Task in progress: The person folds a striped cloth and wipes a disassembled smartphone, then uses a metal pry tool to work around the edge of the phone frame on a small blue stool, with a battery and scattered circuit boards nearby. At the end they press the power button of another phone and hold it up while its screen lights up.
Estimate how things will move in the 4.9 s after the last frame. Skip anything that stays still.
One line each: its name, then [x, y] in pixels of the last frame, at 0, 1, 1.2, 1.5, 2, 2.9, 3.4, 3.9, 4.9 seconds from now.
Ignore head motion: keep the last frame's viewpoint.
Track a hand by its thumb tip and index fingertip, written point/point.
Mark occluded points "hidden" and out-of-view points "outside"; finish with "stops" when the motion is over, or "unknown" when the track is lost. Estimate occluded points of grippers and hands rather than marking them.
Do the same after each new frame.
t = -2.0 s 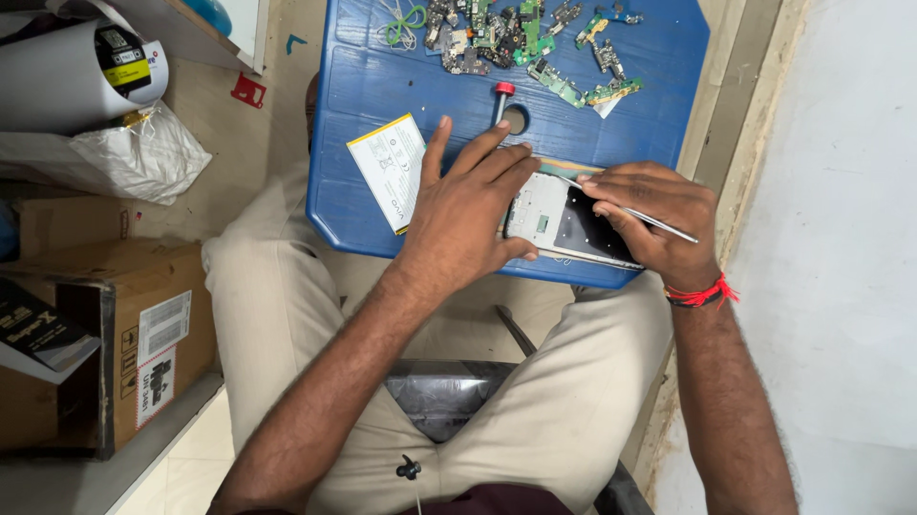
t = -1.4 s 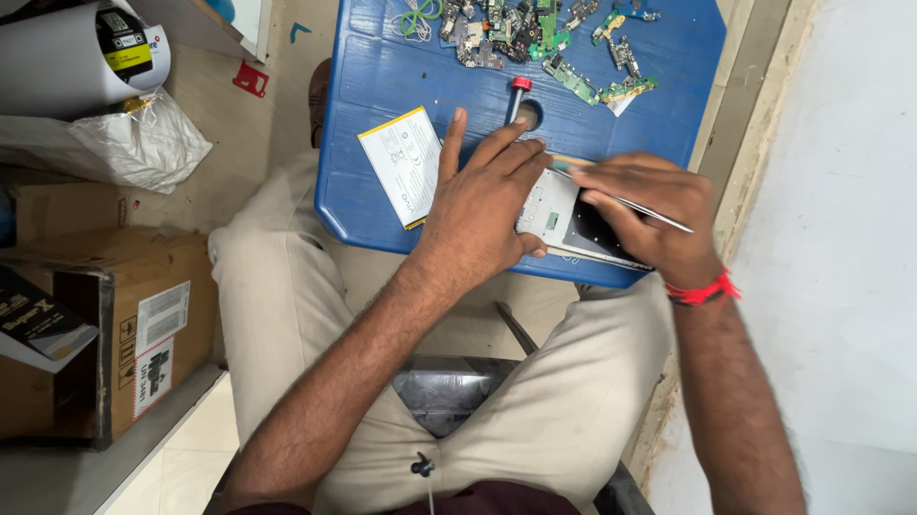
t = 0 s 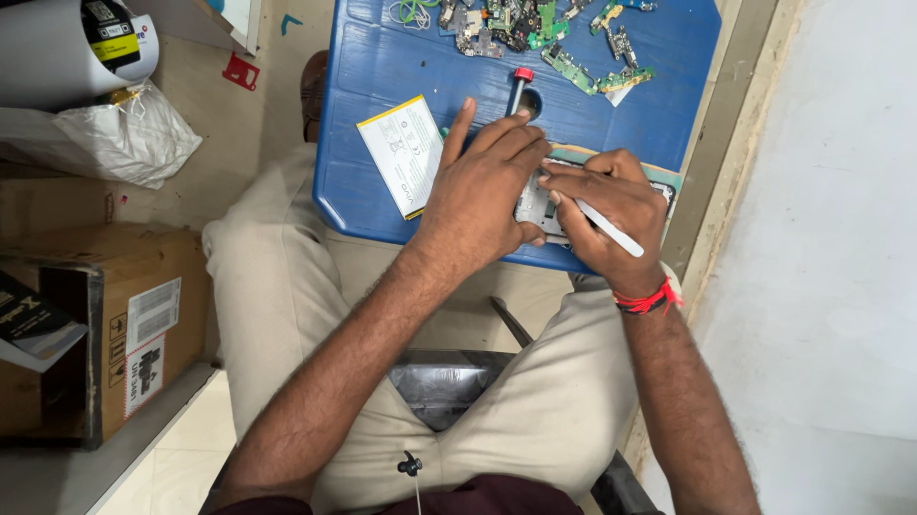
metal tweezers (pry tool): [592, 215] [586, 219] [582, 222] [599, 198] [644, 194] [632, 169] [590, 198] [588, 209] [570, 230]
left hand: [536, 244]/[545, 147] [534, 241]/[545, 144] [534, 242]/[545, 146] [535, 244]/[545, 142] [535, 245]/[543, 145] [530, 235]/[538, 144] [530, 236]/[540, 146] [534, 237]/[541, 142] [534, 221]/[545, 139]
right hand: [557, 194]/[548, 176] [554, 198]/[543, 182] [553, 196]/[541, 177] [563, 181]/[575, 165] [599, 168]/[602, 169] [589, 147]/[592, 150] [553, 174]/[548, 173] [563, 185]/[549, 177] [552, 207]/[536, 202]

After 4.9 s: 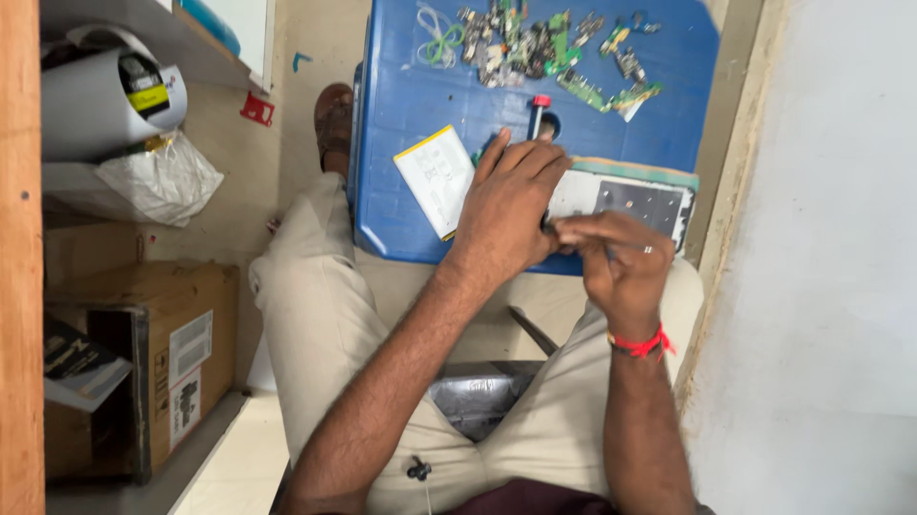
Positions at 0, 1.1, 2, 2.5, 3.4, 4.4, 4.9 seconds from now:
metal tweezers (pry tool): [602, 240] [610, 232] [617, 224] [604, 243] [637, 271] [754, 273] [745, 282]
left hand: [562, 233]/[569, 157] [536, 244]/[571, 158] [536, 241]/[568, 158] [524, 211]/[570, 153] [568, 226]/[626, 197] [570, 234]/[624, 203] [611, 239]/[621, 207]
right hand: [582, 220]/[567, 216] [577, 220]/[571, 222] [582, 216]/[576, 212] [569, 231]/[567, 232] [605, 250]/[605, 246] [715, 255]/[709, 258] [712, 257]/[705, 254]

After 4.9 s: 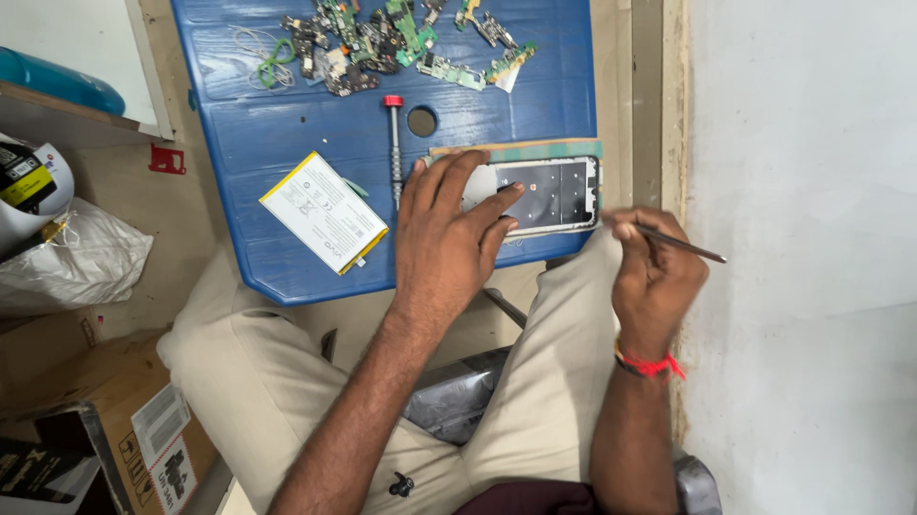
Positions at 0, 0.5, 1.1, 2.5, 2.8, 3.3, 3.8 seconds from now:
metal tweezers (pry tool): [663, 237] [671, 210] [658, 193] [660, 196] [655, 197] [663, 178] [631, 178]
right hand: [626, 219]/[619, 217] [630, 190]/[628, 187] [617, 173]/[625, 163] [631, 171]/[634, 163] [625, 173]/[629, 163] [619, 165]/[622, 154] [584, 166]/[583, 157]

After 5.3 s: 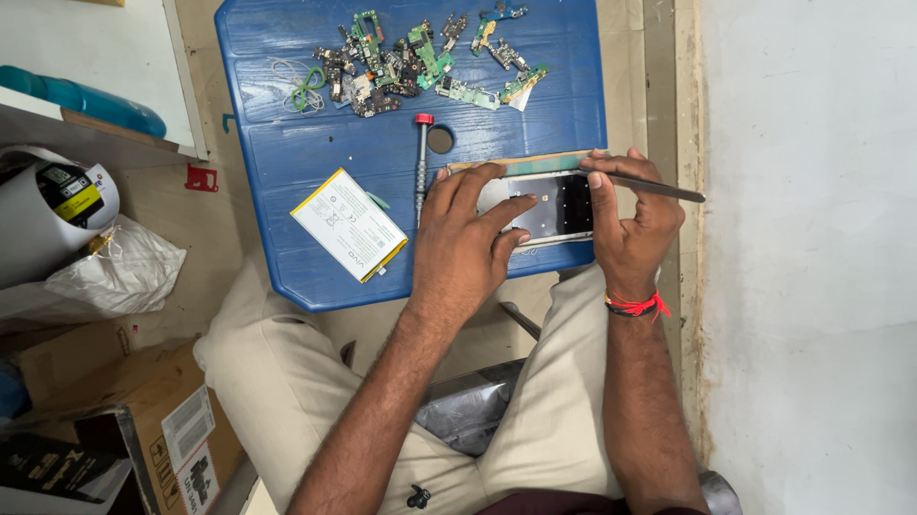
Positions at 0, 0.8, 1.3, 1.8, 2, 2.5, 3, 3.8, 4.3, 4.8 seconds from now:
metal tweezers (pry tool): [639, 185] [639, 193] [644, 192] [577, 175] [569, 177] [560, 178] [568, 182] [572, 187] [571, 190] [579, 184]
right hand: [596, 167]/[594, 162] [597, 176]/[597, 165] [615, 170]/[612, 169] [596, 179]/[592, 159] [592, 183]/[584, 162] [593, 181]/[585, 165] [594, 190]/[585, 171] [595, 189]/[585, 170] [590, 184]/[590, 167] [606, 186]/[594, 170]

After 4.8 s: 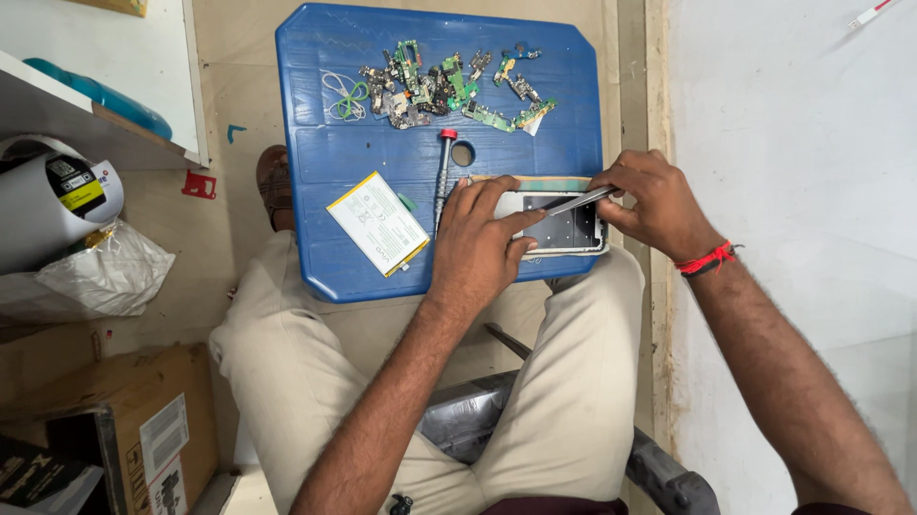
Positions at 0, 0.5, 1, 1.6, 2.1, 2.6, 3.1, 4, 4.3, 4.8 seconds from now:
metal tweezers (pry tool): [582, 200] [577, 216] [584, 203] [676, 150] [596, 249] [546, 242] [562, 236] [559, 245] [617, 247] [653, 227]
left hand: [531, 246]/[540, 213] [530, 246]/[541, 215] [531, 245]/[542, 212] [536, 245]/[545, 214] [501, 273]/[484, 175] [501, 268]/[491, 185] stops
right hand: [605, 204]/[596, 188] [580, 201]/[597, 195] [602, 205]/[595, 189] [654, 152]/[642, 154] [580, 223]/[575, 206] [529, 223]/[535, 207] [551, 217]/[551, 209] [545, 223]/[550, 218] [609, 214]/[608, 211] [651, 205]/[640, 201]

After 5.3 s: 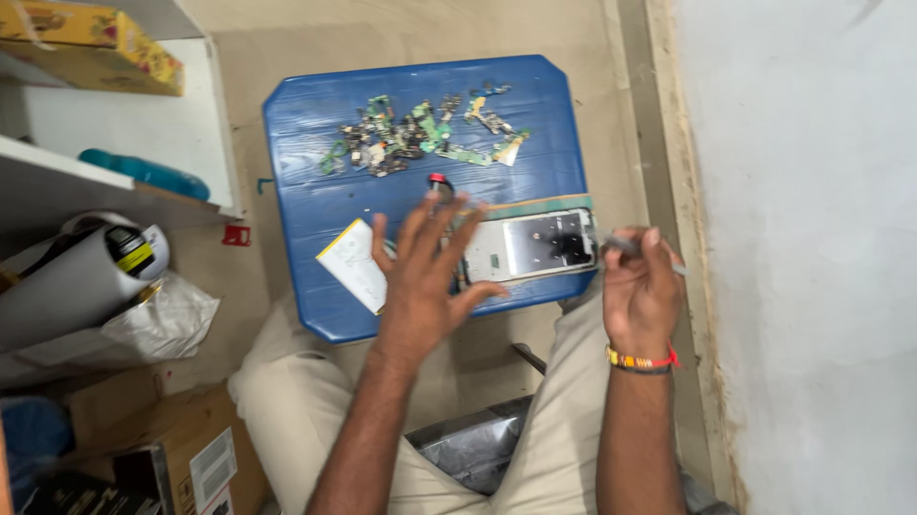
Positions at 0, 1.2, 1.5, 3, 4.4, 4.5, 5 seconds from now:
metal tweezers (pry tool): [639, 253] [517, 265] [510, 259] [541, 246] [533, 247] stops
left hand: [506, 298]/[479, 213] [476, 301]/[457, 220] [474, 297]/[457, 221] [459, 219]/[457, 220] [461, 239]/[454, 245] stops
right hand: [658, 235]/[631, 236] [501, 258]/[504, 238] [493, 254]/[492, 234] [532, 238]/[516, 219] [523, 239]/[510, 224] stops

